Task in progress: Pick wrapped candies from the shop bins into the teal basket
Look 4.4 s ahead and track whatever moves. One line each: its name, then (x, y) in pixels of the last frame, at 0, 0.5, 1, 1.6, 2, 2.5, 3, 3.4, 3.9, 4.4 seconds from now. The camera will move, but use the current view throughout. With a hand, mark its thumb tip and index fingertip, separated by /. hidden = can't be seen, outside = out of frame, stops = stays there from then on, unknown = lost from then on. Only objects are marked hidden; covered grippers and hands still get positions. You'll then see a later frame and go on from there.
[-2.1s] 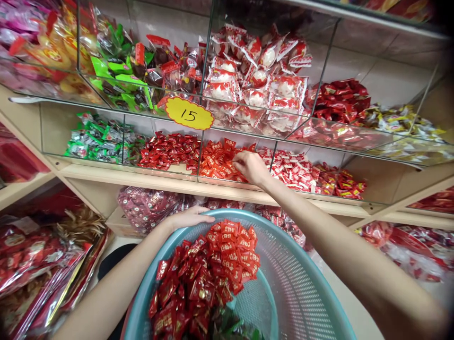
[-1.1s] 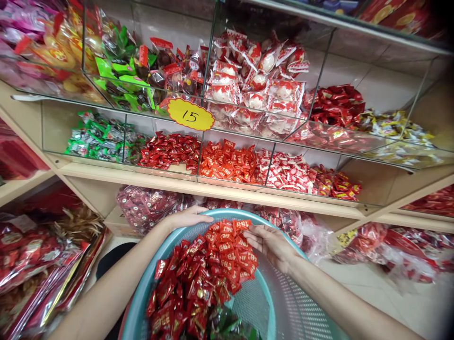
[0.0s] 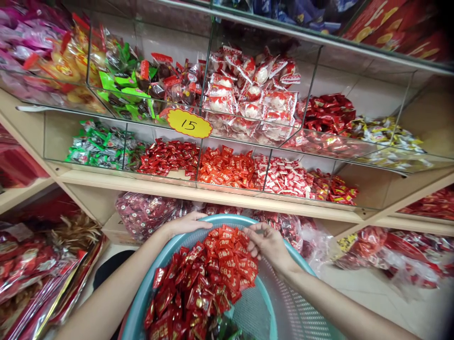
orange-red wrapped candy: hidden hidden (230, 166) (231, 218) (241, 259) (239, 260) hidden hidden hidden hidden
orange-red wrapped candy: hidden hidden hidden hidden hidden hidden hidden hidden (240, 174) (243, 232)
right hand: (246, 227)/(249, 229) (227, 174)/(226, 167) (231, 167)/(230, 167) (241, 214)/(240, 213) (247, 255)/(245, 253) (242, 260)/(245, 262) (237, 254)/(246, 260) (242, 176)/(240, 172) (240, 172)/(239, 171) (249, 230)/(253, 234)

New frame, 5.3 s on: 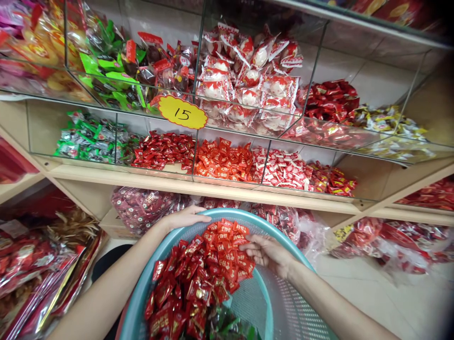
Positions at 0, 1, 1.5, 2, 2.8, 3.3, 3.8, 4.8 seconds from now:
teal plastic basket: (231, 291) (232, 286) (231, 285) (232, 285) (231, 289) (232, 285) (232, 278) (233, 280)
orange-red wrapped candy: hidden hidden hidden (231, 160) (209, 228) (205, 230) hidden hidden
left hand: (212, 220)/(214, 222) (211, 221)/(213, 222) (211, 220)/(214, 220) (211, 219)/(213, 221) (211, 207)/(214, 219) stops
right hand: (247, 236)/(245, 238) (234, 179)/(239, 181) (223, 163)/(230, 158) (228, 162)/(235, 158) (215, 233)/(214, 230) (211, 226)/(213, 217) (227, 172)/(222, 166) (230, 174)/(228, 169)

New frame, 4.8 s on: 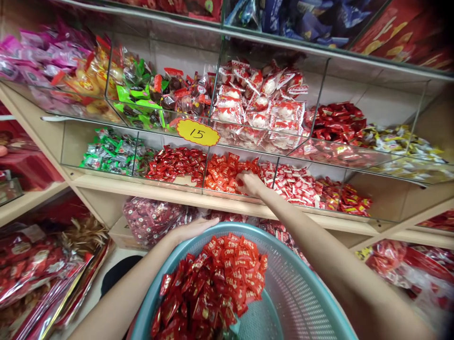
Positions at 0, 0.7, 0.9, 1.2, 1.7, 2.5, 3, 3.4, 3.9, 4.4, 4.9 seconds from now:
teal plastic basket: (243, 301) (242, 309) (242, 308) (242, 308) (241, 307) (240, 298) (243, 313) (245, 310) (242, 310) (241, 300) (238, 298)
orange-red wrapped candy: (238, 180) (228, 237) (228, 240) (226, 240) (217, 242) hidden hidden hidden hidden hidden hidden
orange-red wrapped candy: hidden hidden hidden hidden hidden hidden (235, 184) (247, 204) (232, 236) hidden hidden
right hand: (238, 187)/(237, 182) (235, 246)/(232, 239) (234, 248)/(231, 239) (232, 246)/(230, 242) (226, 244)/(221, 241) (231, 190)/(229, 186) (233, 187)/(235, 185) (245, 203)/(246, 192) (235, 232)/(241, 228) (247, 205)/(249, 207) (239, 194)/(243, 186)

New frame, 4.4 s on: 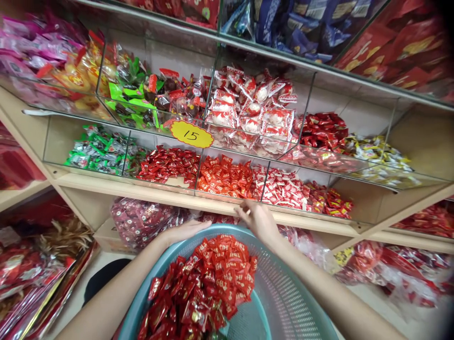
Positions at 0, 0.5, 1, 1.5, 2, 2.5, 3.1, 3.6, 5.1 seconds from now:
teal plastic basket: (230, 302) (227, 300) (232, 305) (230, 304) (231, 306) (230, 305) (226, 301) (228, 306) (230, 312)
orange-red wrapped candy: hidden hidden hidden (229, 204) (213, 238) (213, 241) hidden hidden hidden
orange-red wrapped candy: hidden hidden hidden hidden hidden hidden hidden (230, 188) (234, 245)
right hand: (238, 207)/(240, 210) (231, 196)/(235, 189) (232, 194)/(236, 190) (234, 210)/(228, 203) (218, 240)/(218, 241) (218, 241)/(217, 239) (226, 196)/(227, 193) (228, 196)/(228, 193) (240, 253)/(232, 243)

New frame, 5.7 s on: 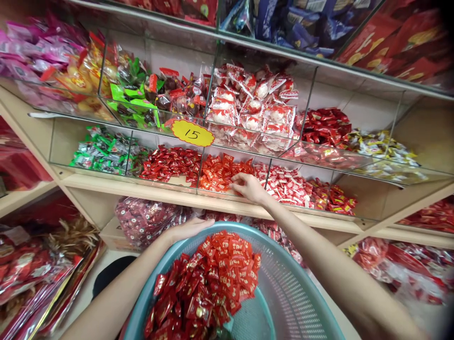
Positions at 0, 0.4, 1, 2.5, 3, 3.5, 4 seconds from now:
teal plastic basket: (233, 301) (233, 302) (234, 307) (234, 305) (233, 297) (233, 304) (233, 312)
orange-red wrapped candy: hidden hidden (226, 183) (237, 236) hidden hidden hidden
right hand: (229, 186)/(231, 184) (216, 191)/(227, 192) (222, 188)/(228, 190) (243, 240)/(238, 238) (230, 185)/(226, 182) (218, 190)/(220, 189) (217, 189)/(221, 192)

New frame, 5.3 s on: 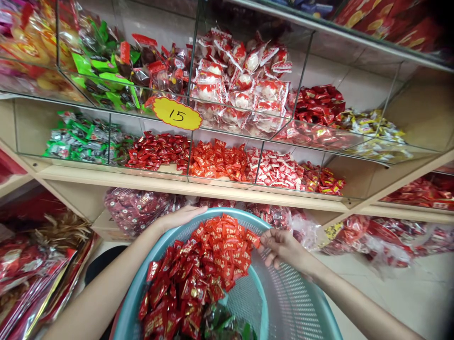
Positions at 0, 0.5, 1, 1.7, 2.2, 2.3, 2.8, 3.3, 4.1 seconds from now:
right hand: (258, 240)/(262, 244) (257, 243)/(259, 248) (258, 246)/(260, 252) (255, 238)/(254, 238) (251, 242)/(251, 232) (252, 243)/(251, 233) (250, 235)/(248, 229) (252, 233)/(250, 232) (214, 168)/(215, 171)

